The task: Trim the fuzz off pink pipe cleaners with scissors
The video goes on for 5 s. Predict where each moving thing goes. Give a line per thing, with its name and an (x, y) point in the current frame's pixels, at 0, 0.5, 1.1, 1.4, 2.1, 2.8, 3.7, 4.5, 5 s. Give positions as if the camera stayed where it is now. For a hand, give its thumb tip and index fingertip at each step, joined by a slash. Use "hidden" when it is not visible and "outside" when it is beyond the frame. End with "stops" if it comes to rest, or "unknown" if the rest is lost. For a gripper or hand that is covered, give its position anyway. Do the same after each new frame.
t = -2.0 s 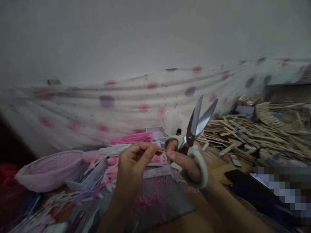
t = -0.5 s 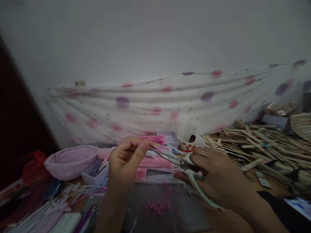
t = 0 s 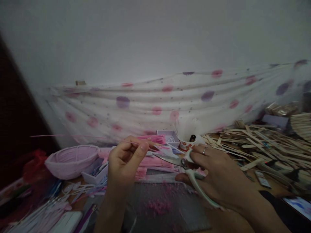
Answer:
scissors with pale green handles: (184, 162) (183, 162) (188, 157) (186, 158) (183, 157) (182, 158) (182, 157) (205, 144) (206, 142)
thin trimmed pink pipe cleaner: (92, 137) (87, 137) (94, 137) (92, 145) (87, 141) (86, 146) (87, 147) (135, 147) (157, 149)
left hand: (147, 142)/(151, 150) (146, 141)/(149, 149) (144, 140)/(147, 148) (144, 140)/(144, 151) (145, 142)/(143, 152) (147, 142)/(145, 156) (147, 142)/(147, 155) (161, 143)/(164, 151) (181, 157)/(179, 180)
right hand: (176, 176)/(190, 168) (178, 170)/(194, 170) (180, 170)/(194, 165) (180, 164)/(193, 161) (183, 159)/(194, 161) (180, 162)/(192, 161) (182, 158)/(194, 160) (189, 150)/(188, 155) (190, 153)/(192, 159)

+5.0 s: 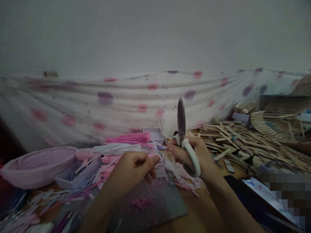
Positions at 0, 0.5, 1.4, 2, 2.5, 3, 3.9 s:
scissors with pale green handles: (182, 137) (188, 136) (171, 161) (172, 163) (171, 162) (170, 145) (175, 174)
thin trimmed pink pipe cleaner: (136, 147) (156, 148) (52, 148) (43, 143) (47, 143) hidden hidden
left hand: (159, 153)/(157, 174) (150, 150)/(156, 149) (118, 155)/(130, 151) (120, 153)/(130, 152) (119, 154)/(129, 152) (122, 153)/(133, 152) (82, 205)/(76, 208)
right hand: (167, 148)/(170, 154) (172, 147)/(175, 153) (168, 173)/(181, 172) (170, 175)/(182, 174) (168, 170)/(182, 172) (163, 154)/(173, 156) (180, 177)/(185, 182)

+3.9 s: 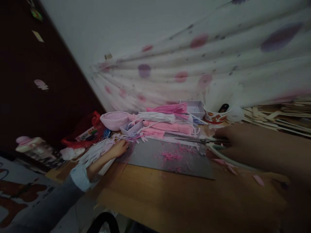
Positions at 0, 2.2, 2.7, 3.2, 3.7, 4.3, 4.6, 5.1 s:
scissors with pale green handles: (205, 142) hidden (187, 151) (185, 146) (181, 154) (185, 158) stops
small bunch of trimmed pink pipe cleaners: hidden (124, 136) (120, 130) (110, 130) (135, 150) (174, 151) (177, 155) (183, 151)
left hand: (133, 145)/(130, 145) (121, 137)/(121, 140) (111, 127)/(110, 129) (104, 129)/(106, 131) (138, 147)/(140, 146) (172, 151)/(175, 149) (187, 126)/(189, 125) (186, 126)/(187, 126)

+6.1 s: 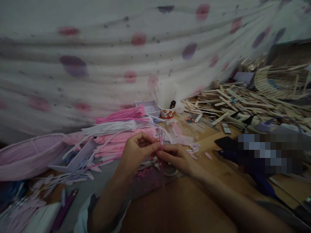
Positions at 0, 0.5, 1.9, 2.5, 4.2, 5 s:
small bunch of trimmed pink pipe cleaners: (162, 167) (161, 167) (159, 169) (159, 168) outside hidden
left hand: (162, 144)/(153, 143) (161, 144)/(152, 141) (161, 140)/(153, 141) (163, 140)/(160, 138) unknown
right hand: (157, 153)/(161, 163) (158, 151)/(164, 161) (156, 153)/(160, 161) (156, 153)/(159, 163) (82, 216)/(89, 225) (138, 112)/(138, 107)

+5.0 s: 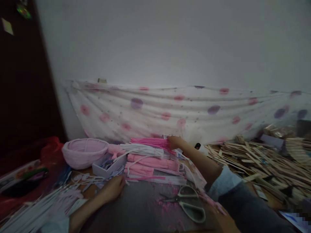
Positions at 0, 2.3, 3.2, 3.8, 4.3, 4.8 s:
bundle of hot pink pipe cleaners: (151, 142) (169, 140) (158, 149) (145, 124) (144, 142) (144, 142)
fuzzy hot pink pipe cleaner: hidden hidden (184, 164) (264, 193) (230, 204) (192, 180)
right hand: (167, 143)/(167, 139) (223, 164)/(228, 153) (179, 156)/(175, 152) (252, 152)/(242, 145) (215, 169)/(211, 171) (186, 176)/(185, 183)

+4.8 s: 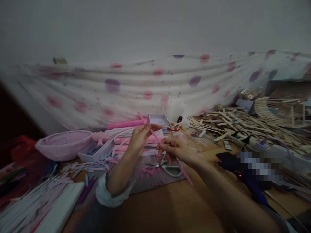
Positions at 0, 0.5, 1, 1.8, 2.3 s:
scissors with pale green handles: (160, 166) (160, 166) (160, 166) (175, 169) (266, 200)
fuzzy hot pink pipe cleaner: (164, 146) (150, 149) (153, 146) (161, 157) (251, 146)
pile of pink fuzz trimmings: (149, 171) (149, 171) (149, 171) (149, 171) (187, 185)
left hand: (154, 123)/(161, 128) (129, 121)/(130, 122) (115, 122)/(113, 130) (140, 173)/(135, 163) (168, 166)/(166, 158)
right hand: (158, 144)/(160, 150) (165, 165)/(173, 176) (180, 161)/(180, 168) (180, 168)/(177, 163) (274, 199)/(252, 188)

